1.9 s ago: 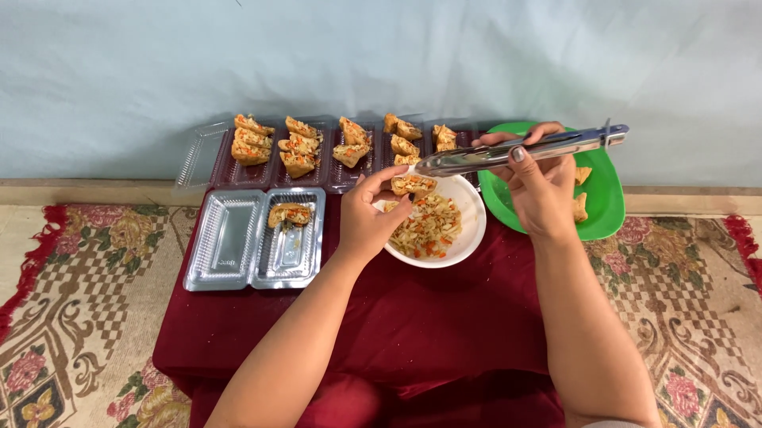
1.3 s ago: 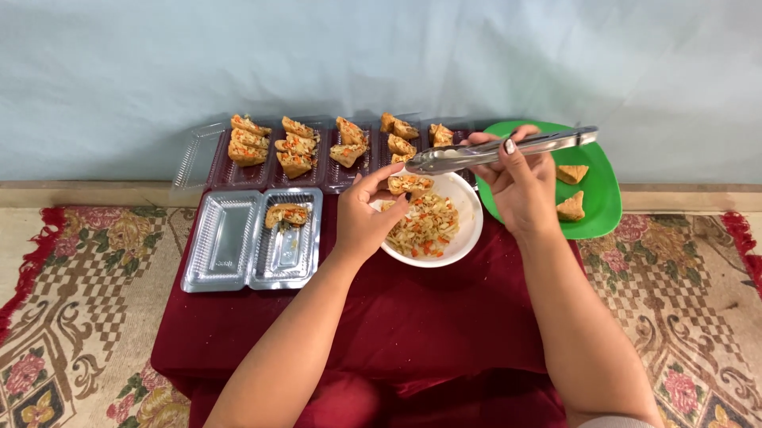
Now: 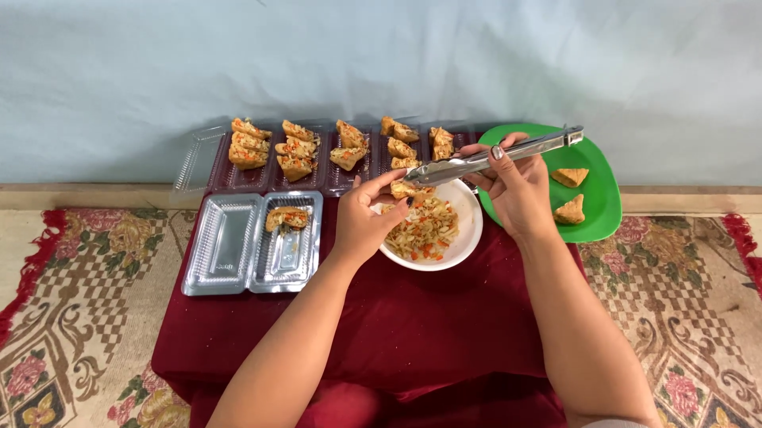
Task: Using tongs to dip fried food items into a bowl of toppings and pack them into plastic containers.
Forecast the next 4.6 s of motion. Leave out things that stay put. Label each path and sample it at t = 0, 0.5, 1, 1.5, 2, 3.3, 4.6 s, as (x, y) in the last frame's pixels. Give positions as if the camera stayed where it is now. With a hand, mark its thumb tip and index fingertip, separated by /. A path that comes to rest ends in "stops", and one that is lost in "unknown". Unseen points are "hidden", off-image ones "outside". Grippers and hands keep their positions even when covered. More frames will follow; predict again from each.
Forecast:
metal tongs: (495, 156) (506, 151) (486, 159) (500, 154) (490, 157) (500, 154) (522, 151)
right hand: (497, 148)/(507, 144) (515, 141)/(522, 139) (488, 150)/(497, 145) (502, 145)/(512, 140) (494, 149)/(504, 144) (502, 146)/(512, 143) (518, 146)/(532, 139)

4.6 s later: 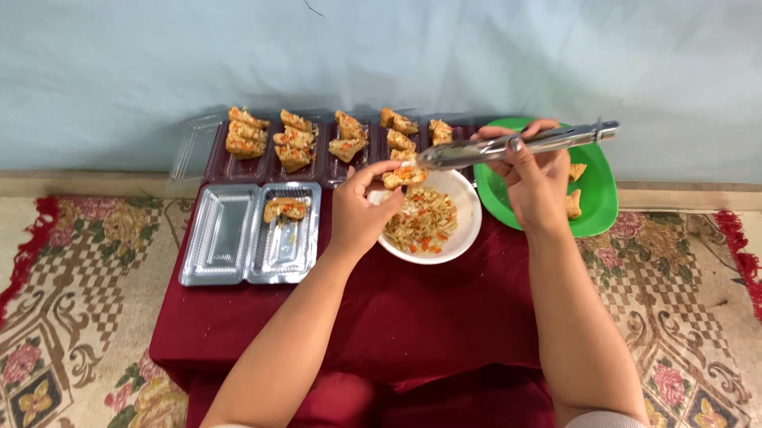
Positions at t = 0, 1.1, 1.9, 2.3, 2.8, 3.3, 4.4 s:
metal tongs: (519, 145) (382, 233) (357, 214) (344, 229) (381, 225) (391, 229) (528, 227)
stuffed fried tofu piece: (405, 177) (304, 229) (281, 216) (284, 218) (286, 222) (284, 217) (285, 215)
left hand: (404, 196)/(401, 166) (297, 242)/(298, 217) (268, 228)/(268, 210) (280, 232)/(275, 209) (275, 233)/(266, 209) (275, 225)/(267, 211) (273, 227)/(265, 225)
right hand: (516, 140)/(530, 133) (350, 246)/(372, 232) (322, 223)/(342, 207) (318, 239)/(335, 224) (349, 231)/(370, 219) (361, 236)/(385, 223) (506, 219)/(537, 217)

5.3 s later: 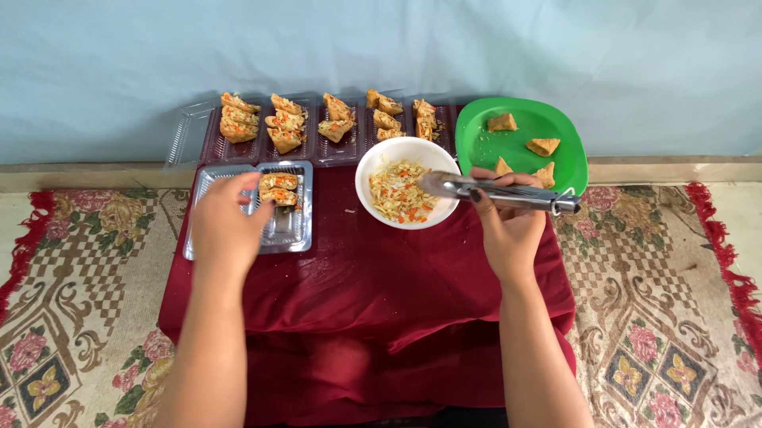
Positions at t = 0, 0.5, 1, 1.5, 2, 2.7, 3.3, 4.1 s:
metal tongs: (498, 193) (463, 187) (609, 137) (593, 115) (569, 121) (554, 90) (460, 140) (451, 141)
fried tofu pocket: (501, 122) (501, 122) (501, 122) (501, 122) (501, 122) (474, 104) (406, 160) (376, 148)
left hand: (269, 208)/(261, 180) (390, 173)/(391, 178) (395, 161)/(403, 123) (381, 156)/(378, 128) (373, 146)/(368, 126) (377, 150)/(367, 125) (423, 193)/(407, 139) (388, 168)/(370, 120)
right hand: (475, 187)/(499, 186) (435, 195)/(448, 186) (582, 121)/(603, 123) (574, 105)/(596, 108) (545, 117)/(565, 115) (537, 81)/(559, 78) (474, 120)/(474, 130) (429, 154)/(445, 133)

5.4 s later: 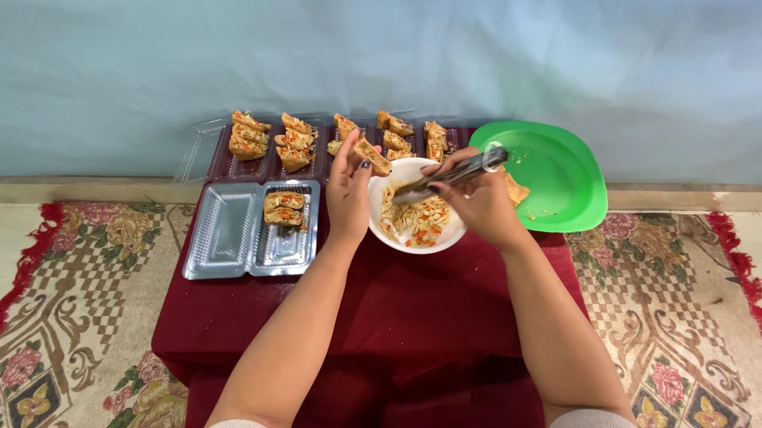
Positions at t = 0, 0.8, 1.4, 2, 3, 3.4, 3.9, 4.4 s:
metal tongs: (450, 176) (456, 173) (449, 186) (447, 171) (466, 162) (471, 161) (461, 161) (454, 168)
fried tofu pocket: (371, 156) (382, 151) (388, 155) (386, 158) stops
left hand: (365, 165)/(354, 128) (377, 164)/(363, 144) (385, 165)/(370, 145) (382, 170)/(368, 150) (376, 174)/(370, 150) (379, 174)/(372, 152) (385, 175)/(377, 151) (384, 175)/(379, 151)
right hand: (430, 186)/(441, 173) (433, 185)/(442, 168) (438, 208)/(431, 188) (413, 197)/(422, 173) (438, 180)/(453, 163) (441, 176)/(457, 161) (435, 174)/(449, 161) (426, 186)/(440, 169)

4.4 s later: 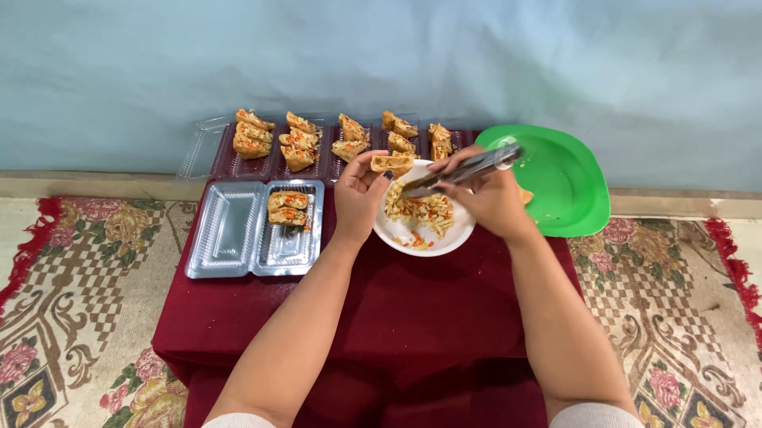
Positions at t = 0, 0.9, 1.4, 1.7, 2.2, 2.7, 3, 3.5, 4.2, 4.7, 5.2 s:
metal tongs: (462, 171) (477, 164) (464, 169) (481, 160) (476, 166) (467, 170) (463, 175) (472, 167) (498, 153) (498, 156) (485, 160)
fried tofu pocket: (392, 163) (391, 164) (390, 164) (384, 159) (386, 162) (385, 162) (383, 160) (391, 161) (406, 176) (407, 179) (396, 165)
left hand: (390, 176)/(386, 153) (390, 177)/(385, 154) (389, 176)/(385, 154) (381, 178)/(378, 154) (384, 175)/(383, 149) (384, 175)/(382, 152) (381, 173)/(380, 150) (391, 177)/(384, 155) (406, 195)/(404, 163) (407, 196)/(403, 169) (393, 186)/(391, 158)
right hand: (433, 188)/(447, 172) (451, 172)/(465, 162) (440, 180)/(453, 168) (453, 168)/(471, 156) (446, 177)/(462, 164) (438, 186)/(454, 173) (432, 194)/(446, 181) (443, 181)/(458, 168) (472, 157)/(496, 149) (474, 158)/(493, 150) (454, 168)/(475, 157)

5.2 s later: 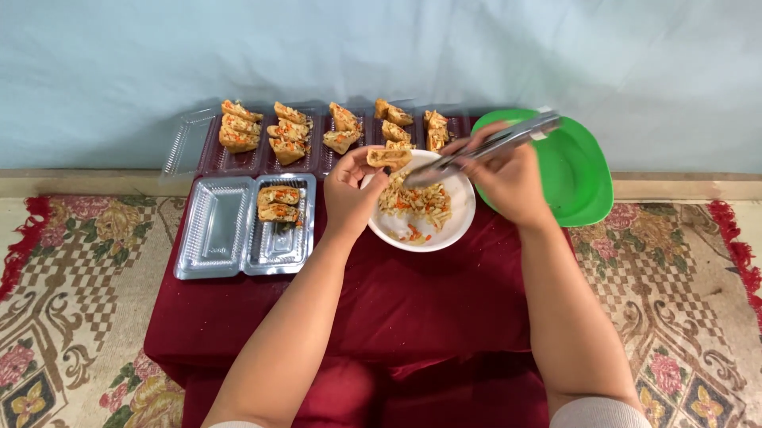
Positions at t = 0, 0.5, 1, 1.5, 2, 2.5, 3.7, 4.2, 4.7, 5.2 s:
metal tongs: (481, 150) (458, 164) (464, 159) (465, 161) (456, 163) (514, 132) (524, 135) (492, 147) (476, 153) (452, 165)
right hand: (449, 159)/(471, 147) (431, 185)/(443, 173) (437, 173)/(450, 161) (437, 174)/(451, 162) (429, 179)/(440, 171) (505, 126)/(525, 123) (498, 132)/(522, 124) (459, 155)/(481, 140) (436, 161)/(457, 153) (420, 177)/(438, 168)

